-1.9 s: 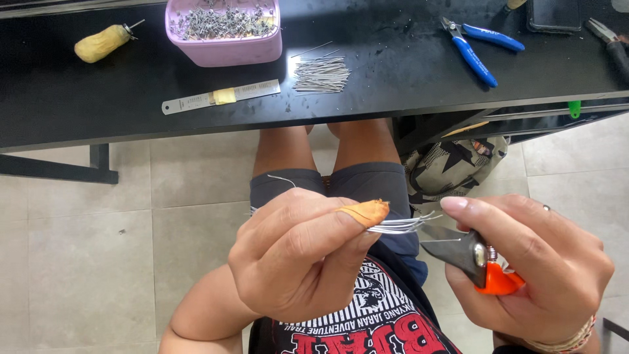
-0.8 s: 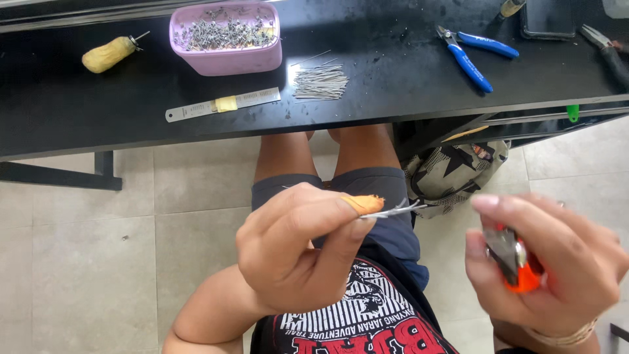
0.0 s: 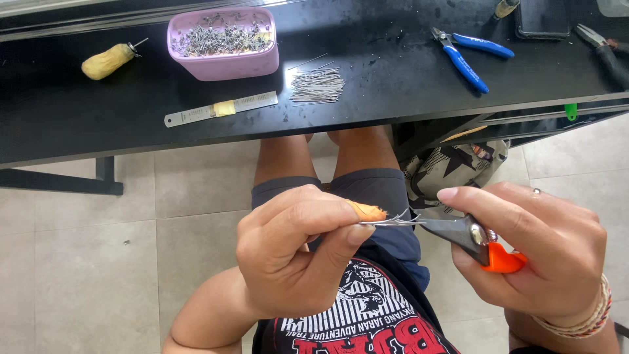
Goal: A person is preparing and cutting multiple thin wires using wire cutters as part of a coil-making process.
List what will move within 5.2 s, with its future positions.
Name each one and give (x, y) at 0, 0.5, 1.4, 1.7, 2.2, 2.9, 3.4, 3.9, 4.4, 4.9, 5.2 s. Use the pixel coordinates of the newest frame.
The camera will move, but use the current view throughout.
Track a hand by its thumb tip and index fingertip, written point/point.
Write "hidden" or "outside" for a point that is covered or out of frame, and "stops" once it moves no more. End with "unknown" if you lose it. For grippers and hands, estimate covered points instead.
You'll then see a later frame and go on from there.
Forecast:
orange-handled wire snips: (486, 246) (497, 242) (490, 250) (491, 252) (519, 252) (499, 265) (492, 259) (496, 258) (497, 263) (504, 263) (529, 247)
bundle of long thin wires: (371, 222) (373, 217) (379, 234) (379, 234) (381, 243) (374, 237) (377, 236) (379, 238) (382, 240) (382, 235) (371, 218)
left hand: (365, 226)/(360, 216) (361, 221)/(359, 214) (373, 235)/(373, 227) (371, 238)/(375, 227) (370, 236)/(374, 230) (367, 230)/(369, 222) (367, 232)/(373, 220) (368, 231)/(374, 224) (366, 233)/(377, 228) (364, 229)/(378, 224) (361, 221)/(364, 218)
right hand: (453, 232)/(452, 195) (457, 227)/(453, 202) (459, 239)/(443, 204) (458, 242)/(447, 207) (474, 232)/(478, 201) (462, 256)/(461, 211) (457, 250)/(458, 209) (463, 248)/(463, 206) (466, 260)/(467, 215) (474, 249)/(470, 211) (476, 247)/(483, 194)

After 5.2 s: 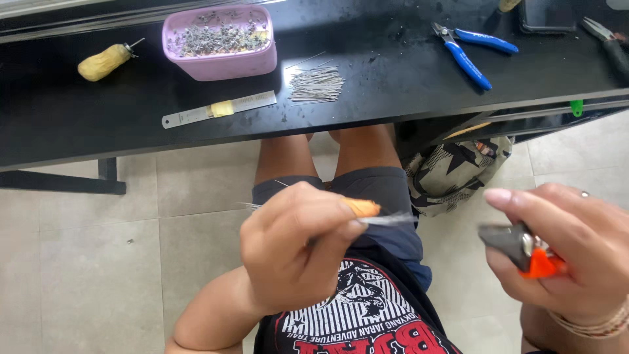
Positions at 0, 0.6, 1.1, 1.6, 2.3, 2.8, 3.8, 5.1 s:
orange-handled wire snips: (531, 253) (372, 218) (370, 241) stops
bundle of long thin wires: (370, 220) (354, 187) (360, 195) (379, 208) (391, 210) (398, 209) (396, 211) (387, 194)
left hand: (359, 224)/(362, 221) (341, 198)/(342, 193) (349, 202)/(351, 196) (363, 217)/(369, 213) (380, 215)/(387, 208) (390, 214)/(393, 210) (385, 214)/(388, 211) (374, 197)/(373, 194)
right hand: (478, 248)/(486, 195) (368, 228)/(364, 198) (365, 247)/(359, 224) (390, 229)/(380, 201) (471, 218)/(449, 208) (477, 198)/(447, 204) (462, 203)/(445, 203) (418, 189)/(429, 183)

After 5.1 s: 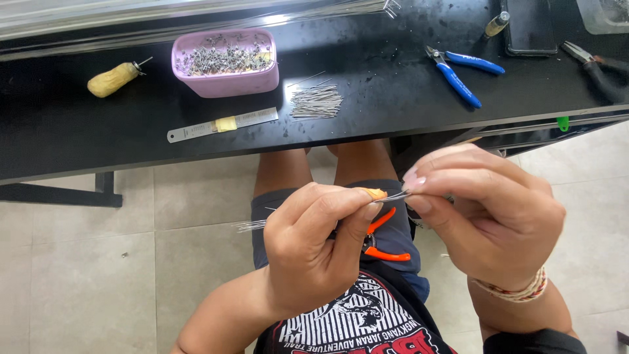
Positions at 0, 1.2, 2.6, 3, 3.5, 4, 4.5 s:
bundle of long thin wires: (383, 199) (369, 139) (415, 128) (404, 128) (396, 142) (406, 139) (411, 153)
steel ruler with yellow tape: (223, 125) (223, 125) (224, 130) (248, 162) (388, 78) (431, 85) (360, 129)
left hand: (371, 201)/(371, 199) (365, 155)/(372, 149) (259, 155)/(236, 116) (234, 163)/(251, 152) (383, 131)/(391, 69) (342, 119)/(365, 45) (376, 146)/(405, 94)
right hand: (412, 194)/(422, 188) (392, 152)/(383, 143) (439, 102)/(423, 98) (413, 133)/(396, 121) (400, 156)/(381, 141) (406, 154)/(387, 139) (411, 158)/(413, 119)

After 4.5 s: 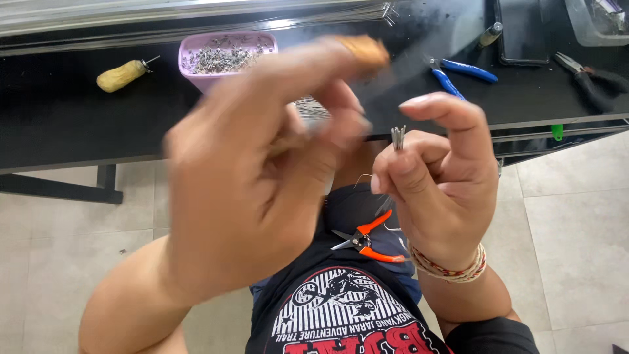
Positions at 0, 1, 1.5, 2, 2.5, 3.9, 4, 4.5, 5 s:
bundle of long thin wires: (398, 146) (390, 147) (397, 147) (406, 144) (401, 151) (413, 149) (412, 151) (404, 160) (397, 168)
steel ruler with yellow tape: (344, 113) (388, 73) (409, 116) (410, 81) (337, 143) hidden (378, 138) (406, 124) (340, 158)
left hand: (360, 131)/(386, 84) (265, 76)/(352, 26) (372, 148)/(408, 92) (381, 146)/(397, 97) (318, 106)/(381, 69) (381, 157)/(415, 83) (392, 149)/(422, 91) (403, 162)/(420, 105) (394, 173)/(389, 113)
right hand: (398, 150)/(401, 115) (392, 163)/(372, 158) (400, 161)/(384, 143) (401, 156)/(384, 143) (396, 155)/(377, 148) (416, 165)/(400, 153) (418, 162)/(402, 172) (411, 165)/(410, 190) (395, 170)/(429, 123)

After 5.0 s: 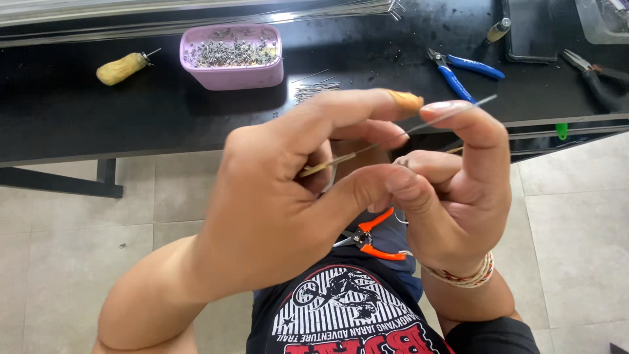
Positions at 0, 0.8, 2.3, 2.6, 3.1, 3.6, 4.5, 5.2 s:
bundle of long thin wires: (403, 165) (418, 153) (410, 158) (399, 162) (386, 167) (377, 198) (382, 196) (416, 164)
steel ruler with yellow tape: (354, 154) (433, 104) (358, 127) (296, 142) (306, 156) (306, 210) (320, 206) (314, 218)
left hand: (403, 171)/(399, 108) (408, 128)/(413, 110) (422, 184)/(400, 102) (394, 156)/(372, 98) (294, 163)/(304, 143) (308, 183)/(296, 243) (314, 199)/(304, 244) (305, 226)/(308, 245)
right hand: (401, 167)/(436, 119) (418, 167)/(396, 157) (414, 180)/(393, 158) (391, 171)/(377, 156) (399, 173)/(391, 163) (365, 210)/(358, 210) (363, 208)/(355, 216) (366, 212)/(376, 183)

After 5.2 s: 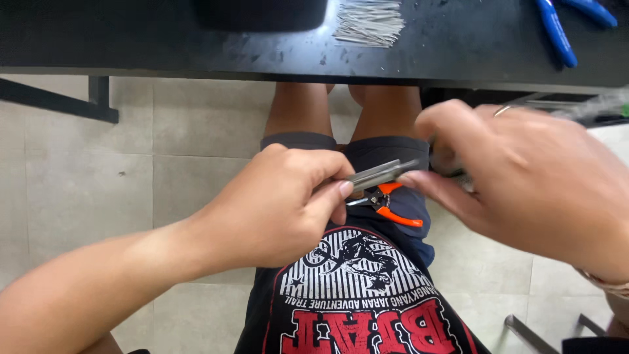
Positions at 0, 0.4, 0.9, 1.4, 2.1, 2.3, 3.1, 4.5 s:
orange-handled wire snips: (384, 202) (384, 202) (384, 202) (384, 202) (384, 202) (384, 202) (422, 190) (416, 217)
bundle of long thin wires: (511, 128) (522, 130) (506, 98) (447, 98) (389, 99) (375, 114) (361, 134) (391, 132)
steel ruler with yellow tape: (356, 182) (358, 209) (378, 204) (384, 188) (371, 230) (362, 241) (352, 240) (356, 245)
left hand: (343, 190)/(344, 213) (356, 221)/(355, 245) (391, 212)/(395, 220) (380, 203)/(363, 173) (378, 206)/(348, 131) (368, 218)/(345, 151) (357, 217)/(368, 196) (355, 225)/(384, 202)
right hand: (417, 179)/(438, 145) outside (402, 186)/(398, 185) (383, 186)/(376, 187) (372, 210)/(375, 221) (382, 232)/(373, 209) (413, 206)/(421, 163) (437, 240)/(399, 195)

